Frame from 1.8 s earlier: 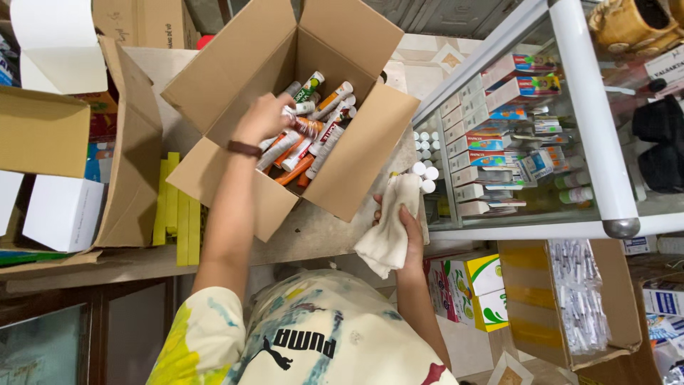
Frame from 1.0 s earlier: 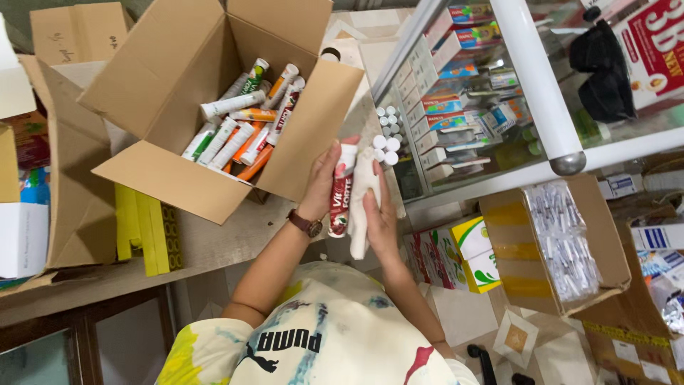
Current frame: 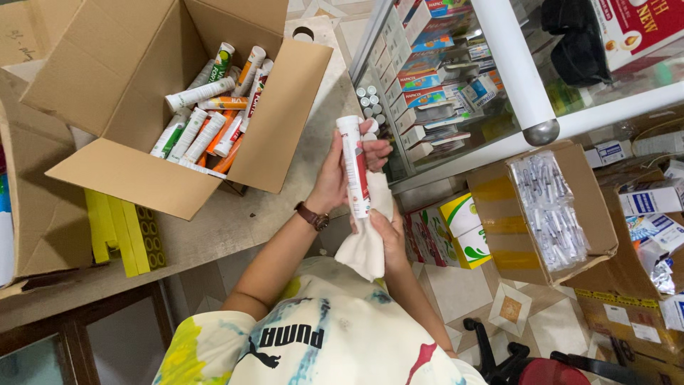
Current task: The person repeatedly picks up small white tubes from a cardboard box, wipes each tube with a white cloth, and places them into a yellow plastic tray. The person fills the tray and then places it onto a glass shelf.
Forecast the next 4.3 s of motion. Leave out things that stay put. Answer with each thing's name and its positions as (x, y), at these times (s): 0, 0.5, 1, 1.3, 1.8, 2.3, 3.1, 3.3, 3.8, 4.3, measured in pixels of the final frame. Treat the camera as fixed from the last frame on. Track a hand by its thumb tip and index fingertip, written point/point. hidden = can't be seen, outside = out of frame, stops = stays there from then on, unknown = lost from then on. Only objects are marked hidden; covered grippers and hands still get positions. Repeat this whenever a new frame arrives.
white cloth: (367, 235) (386, 187) (358, 206) (371, 216) (403, 214) (421, 216) (419, 217) (419, 218) (411, 217) (365, 194)
red and white Vit Forte tube: (355, 168) (355, 177) (343, 157) (346, 151) (364, 149) (352, 152) (363, 161) (362, 160) (360, 155) (352, 153)
left hand: (332, 131)/(367, 125) (346, 141)/(372, 131) (326, 133)/(356, 122) (325, 123)/(348, 108) (374, 140)/(365, 126) (358, 151)/(353, 137) (366, 167)/(372, 147) (366, 167)/(375, 150) (355, 166)/(371, 149) (331, 199)/(343, 167)
right hand: (375, 216)/(365, 191) (384, 178)/(394, 150) (346, 209)/(345, 176) (360, 209)/(372, 182) (409, 194)/(409, 182) (431, 194)/(431, 179) (427, 196)/(426, 183) (426, 197)/(424, 184) (418, 196)/(415, 183) (369, 171)/(367, 154)

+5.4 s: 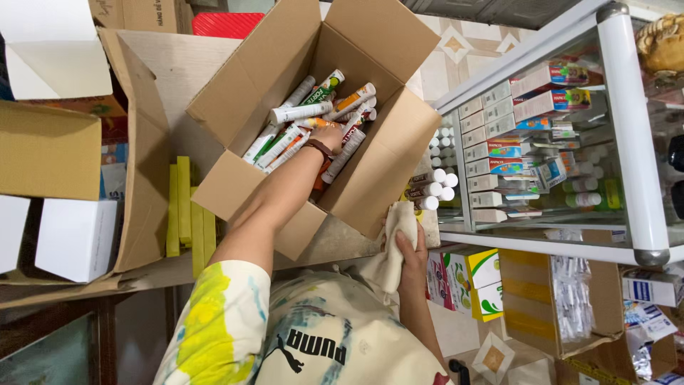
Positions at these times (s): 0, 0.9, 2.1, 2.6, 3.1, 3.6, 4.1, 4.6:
white cloth: (393, 248) (391, 252) (470, 288) (496, 282) (481, 304) (486, 300) (482, 278) (466, 290)
red and white Vit Forte tube: (354, 121) (344, 128) (446, 247) (461, 244) (476, 242) (464, 247) (469, 230) (463, 232)
left hand: (335, 145)/(335, 137) (333, 153)/(336, 141) (449, 240)/(449, 237) (478, 242)/(498, 234) (465, 209)/(491, 216) (476, 223)/(488, 209) (461, 220)/(487, 213) (467, 211)/(466, 192)
right hand: (398, 233)/(404, 212) (397, 239)/(403, 218) (464, 285)/(474, 261) (478, 280)/(496, 258) (467, 299)/(482, 276) (500, 288)/(496, 264) (472, 270)/(483, 248) (472, 277)/(470, 255)

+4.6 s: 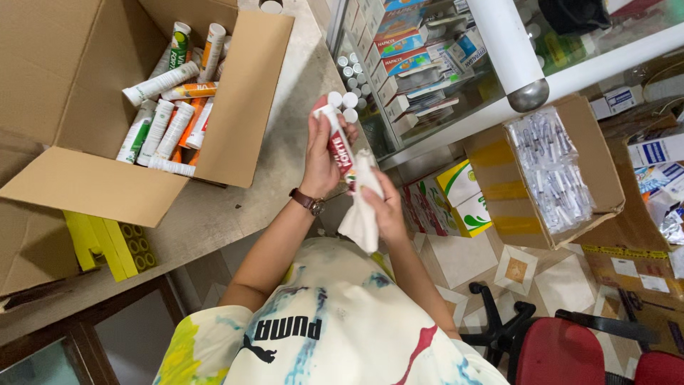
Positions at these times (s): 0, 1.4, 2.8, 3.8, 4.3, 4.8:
white cloth: (362, 205) (405, 203) (379, 195) (252, 176) (246, 171) (244, 170)
red and white Vit Forte tube: (338, 144) (349, 134) (353, 137) (345, 136) stops
left hand: (321, 117)/(327, 98) (366, 137)/(348, 121) (356, 147)/(348, 124) (213, 95)/(207, 83) (257, 123)/(256, 112) (245, 129)/(246, 116)
right hand: (363, 189)/(363, 168) (418, 178)/(415, 164) (388, 169)/(386, 154) (245, 155)/(255, 136) (240, 153)/(251, 134) (237, 151)/(251, 133)

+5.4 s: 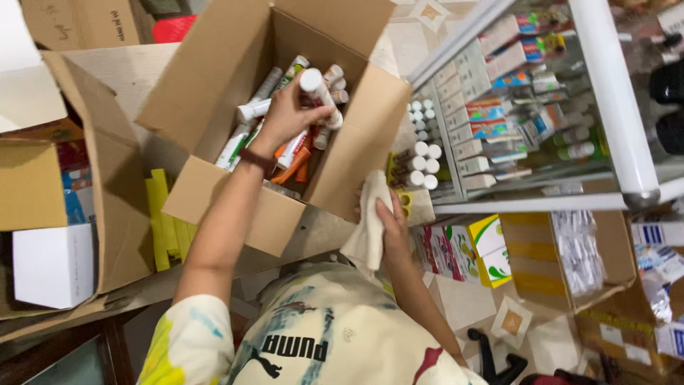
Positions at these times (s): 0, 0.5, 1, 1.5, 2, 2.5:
white cloth: (369, 225) (433, 235) (471, 244) (482, 249) (463, 275) (479, 236)
red and white Vit Forte tube: (322, 99) (469, 222) (517, 242) (532, 219) (510, 225) (489, 232)
left hand: (334, 107)/(324, 82) (438, 230)/(458, 223) (478, 221)/(477, 194) (471, 203)/(473, 175) (476, 202)/(470, 167) (449, 190)/(461, 193)
right hand: (379, 203)/(377, 183) (456, 208)/(429, 189) (487, 235)/(486, 210) (470, 244)/(487, 221) (474, 257)/(457, 242) (498, 222)/(493, 200)

